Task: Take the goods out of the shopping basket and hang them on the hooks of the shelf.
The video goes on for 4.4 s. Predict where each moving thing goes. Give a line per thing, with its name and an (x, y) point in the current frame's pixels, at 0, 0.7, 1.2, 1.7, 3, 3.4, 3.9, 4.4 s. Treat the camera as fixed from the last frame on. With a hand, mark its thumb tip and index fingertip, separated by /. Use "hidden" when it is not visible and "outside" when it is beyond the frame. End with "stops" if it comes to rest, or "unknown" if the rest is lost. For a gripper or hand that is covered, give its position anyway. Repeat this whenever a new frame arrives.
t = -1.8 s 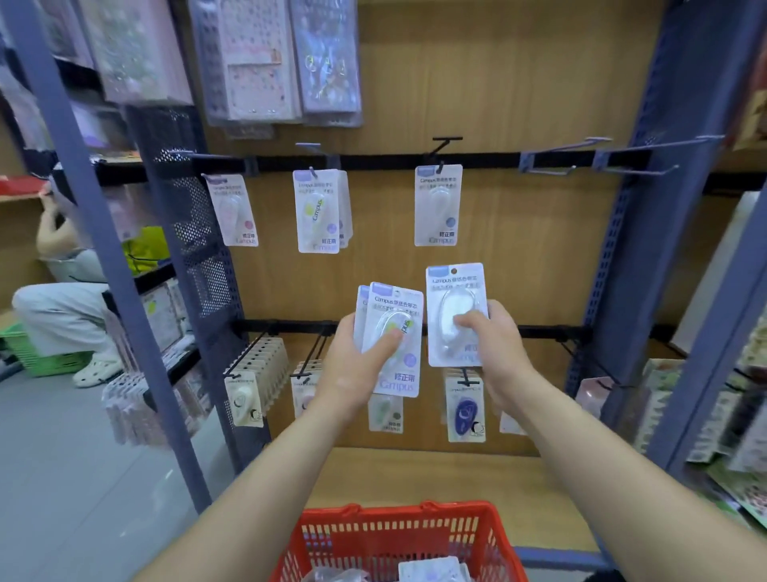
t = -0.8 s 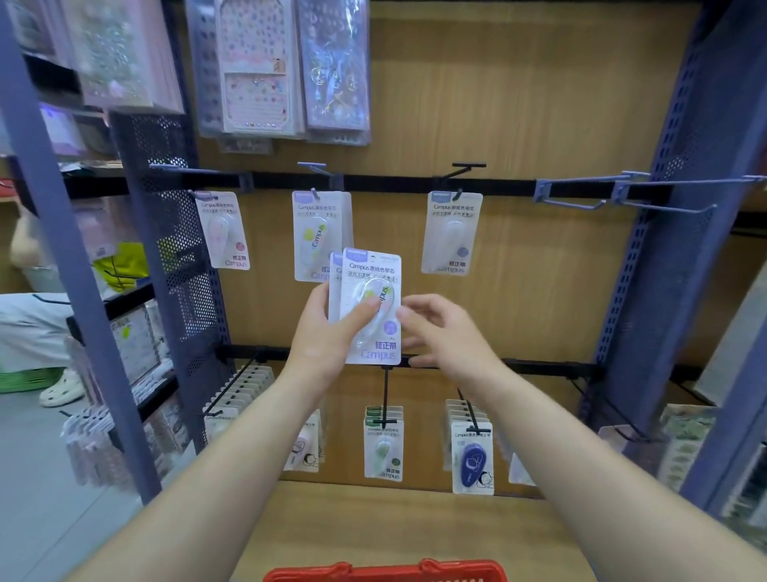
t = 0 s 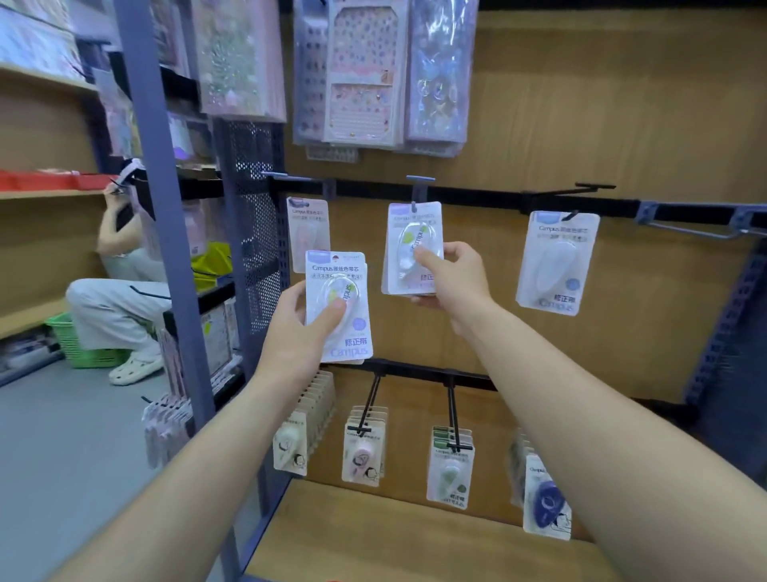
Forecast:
purple-label correction tape pack: (416, 247) (414, 231) hidden hidden hidden hidden hidden hidden
purple-label correction tape pack: (339, 306) (379, 289) (410, 249) stops
pink-label correction tape pack: hidden (338, 293) (324, 291) (283, 233) (310, 251) stops
left hand: (340, 298)/(324, 280) (366, 292)/(342, 276) (324, 284)/(313, 269) (280, 233)/(264, 215) (363, 573)/(353, 523) outside outside outside
right hand: (417, 246)/(426, 250) (388, 286)/(390, 288) (417, 236)/(421, 241) (382, 314)/(401, 321) (442, 544)/(459, 535) outside outside outside

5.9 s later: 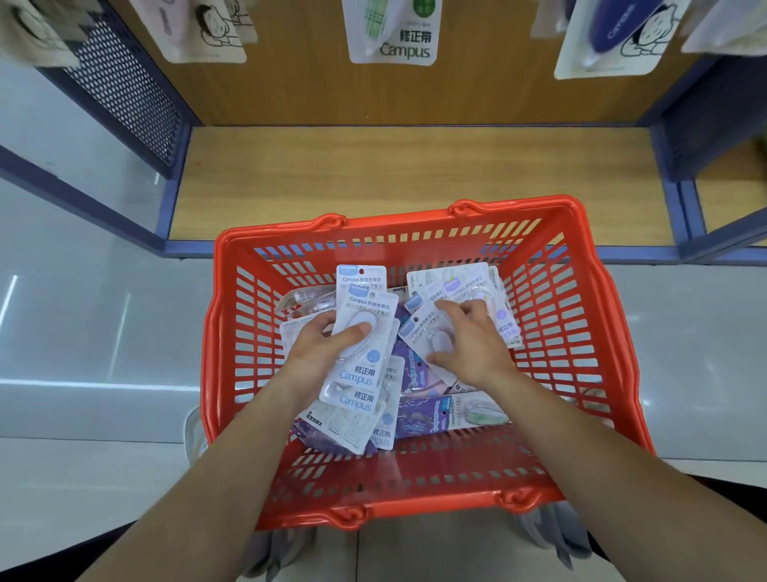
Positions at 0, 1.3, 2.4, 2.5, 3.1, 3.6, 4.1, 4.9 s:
blue-label correction tape pack: (434, 338) (502, 422) hidden hidden hidden hidden hidden hidden
blue-label correction tape pack: (363, 340) (355, 391) hidden hidden hidden hidden hidden hidden
blue-label correction tape pack: (361, 282) (318, 234) hidden hidden hidden hidden hidden hidden
left hand: (368, 326)/(358, 317) (370, 342)/(352, 301) unknown
right hand: (426, 358)/(437, 304) (410, 382)/(454, 299) unknown

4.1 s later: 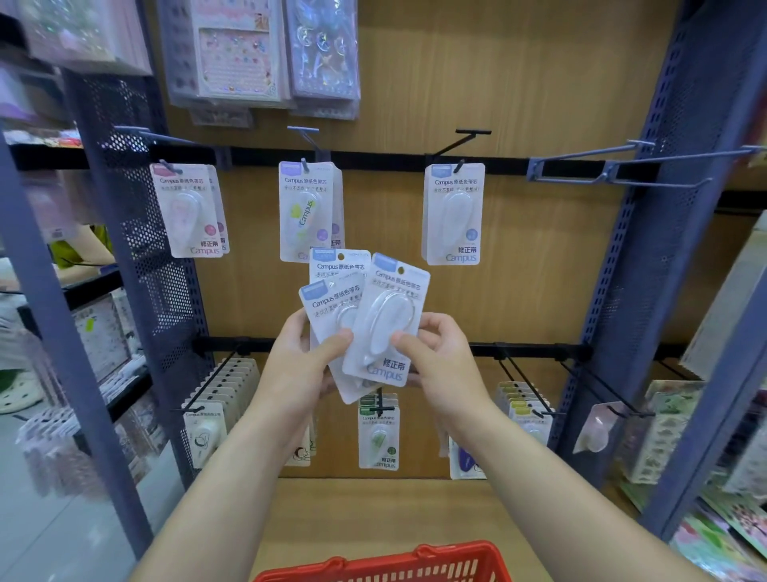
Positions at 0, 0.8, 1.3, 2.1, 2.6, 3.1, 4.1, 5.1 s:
blue-label correction tape pack: (387, 319) (455, 212) (472, 199) hidden hidden hidden hidden hidden
blue-label correction tape pack: (339, 330) (362, 328) (457, 294) (515, 267) (486, 220) (462, 213) hidden hidden
blue-label correction tape pack: (339, 265) (349, 257) (427, 237) (441, 206) (428, 214) (428, 214) hidden hidden
left hand: (348, 332)/(339, 306) (357, 323)/(340, 294) (456, 287)/(426, 269) (444, 212)/(425, 199) (422, 222)/(400, 204) (388, 267)/(382, 249) outside outside
right hand: (390, 336)/(403, 325) (464, 231)/(484, 218) (462, 306)/(470, 286) (520, 269)/(528, 259) (494, 227)/(503, 211) (471, 215)/(478, 204) outside outside

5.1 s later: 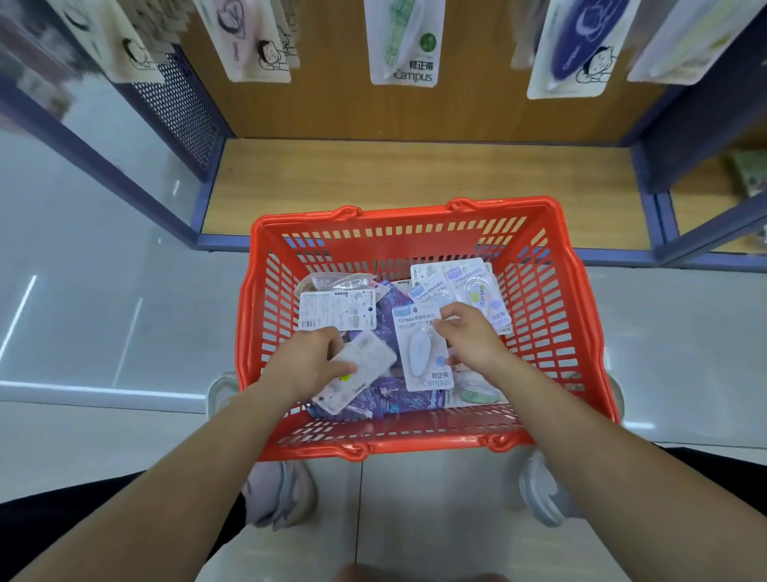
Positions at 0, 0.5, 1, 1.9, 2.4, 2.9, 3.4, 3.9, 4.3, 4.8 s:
blue-label correction tape pack: (422, 347) (412, 345) (423, 349) (435, 338) (447, 331) (401, 323) hidden hidden hidden hidden
purple-label correction tape pack: (355, 371) (390, 340) (401, 356) (418, 308) (418, 313) (378, 303) (375, 309) (381, 305) (355, 294) (347, 294)
purple-label correction tape pack: (479, 296) (479, 296) (479, 296) (479, 296) (479, 296) (477, 294) (472, 296) (422, 302) (384, 303) (376, 302)
left hand: (353, 365)/(332, 358) (393, 343)/(389, 341) (405, 368)/(395, 339) (394, 311)/(384, 298) (415, 318)/(390, 320) (386, 306)/(389, 296) (381, 306)/(370, 291) (396, 287)/(383, 281) (382, 299)/(369, 288) (374, 304)/(362, 293)
right hand: (436, 319)/(440, 320) (416, 317)/(421, 315) (423, 322)/(421, 326) (422, 300)/(436, 285) (431, 311)/(438, 299) (474, 290)/(487, 275) (468, 311)/(491, 290) (423, 296)/(434, 289) (451, 295)/(449, 292) (441, 307)/(448, 304)

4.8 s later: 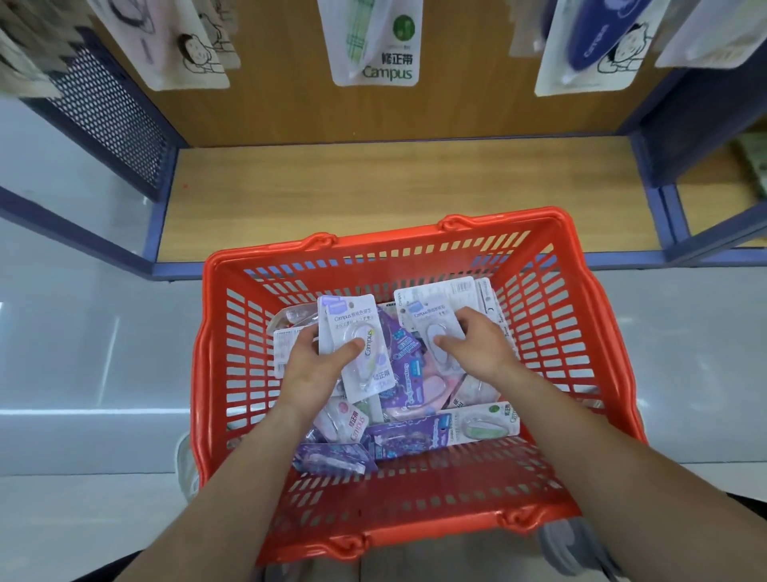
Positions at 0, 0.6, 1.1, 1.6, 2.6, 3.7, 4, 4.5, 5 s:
purple-label correction tape pack: (327, 334) (319, 274) hidden hidden hidden hidden hidden hidden hidden
purple-label correction tape pack: (361, 347) (384, 346) hidden hidden hidden hidden hidden hidden hidden
blue-label correction tape pack: (437, 335) (464, 297) hidden hidden hidden hidden hidden hidden hidden
left hand: (359, 342)/(345, 328) (390, 289)/(368, 267) unknown
right hand: (437, 334)/(445, 330) (468, 266)/(444, 275) unknown

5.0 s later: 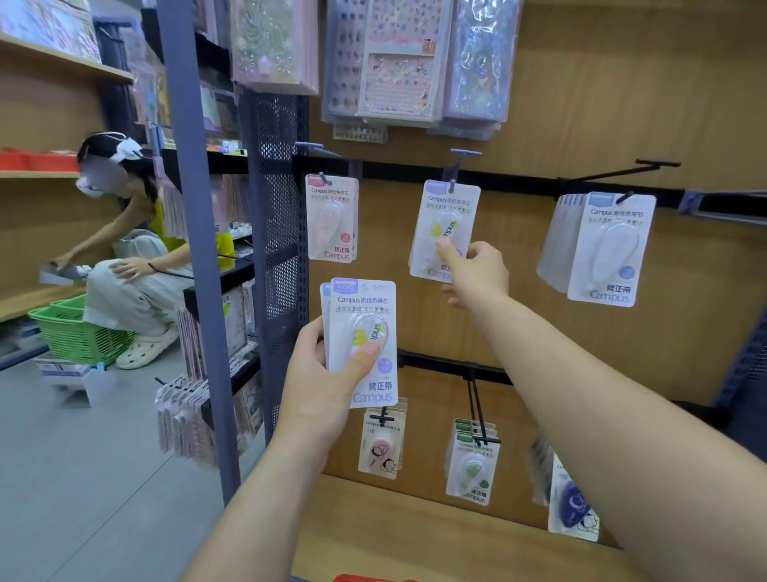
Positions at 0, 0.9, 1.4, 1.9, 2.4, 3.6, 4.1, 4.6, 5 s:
blue-label correction tape pack: (325, 310) (339, 344) (341, 346) (392, 363) (560, 320) (608, 243) (612, 245) hidden hidden
purple-label correction tape pack: (363, 342) (437, 264) (447, 230) (447, 230) (447, 230) (447, 230) (447, 230) hidden hidden
purple-label correction tape pack: (445, 230) (451, 201) hidden hidden hidden hidden hidden hidden hidden
left hand: (377, 344)/(352, 315) (340, 348)/(325, 321) (344, 350)/(329, 325) (390, 375)/(380, 345) (541, 324)/(525, 298) (594, 245)/(583, 208) (518, 518)/(497, 468) outside outside
right hand: (444, 238)/(452, 255) (449, 260)/(447, 263) (459, 217)/(460, 226) (472, 286)/(486, 286) (633, 381)/(633, 357) (654, 392)/(652, 371) (578, 508)/(577, 470) outside outside

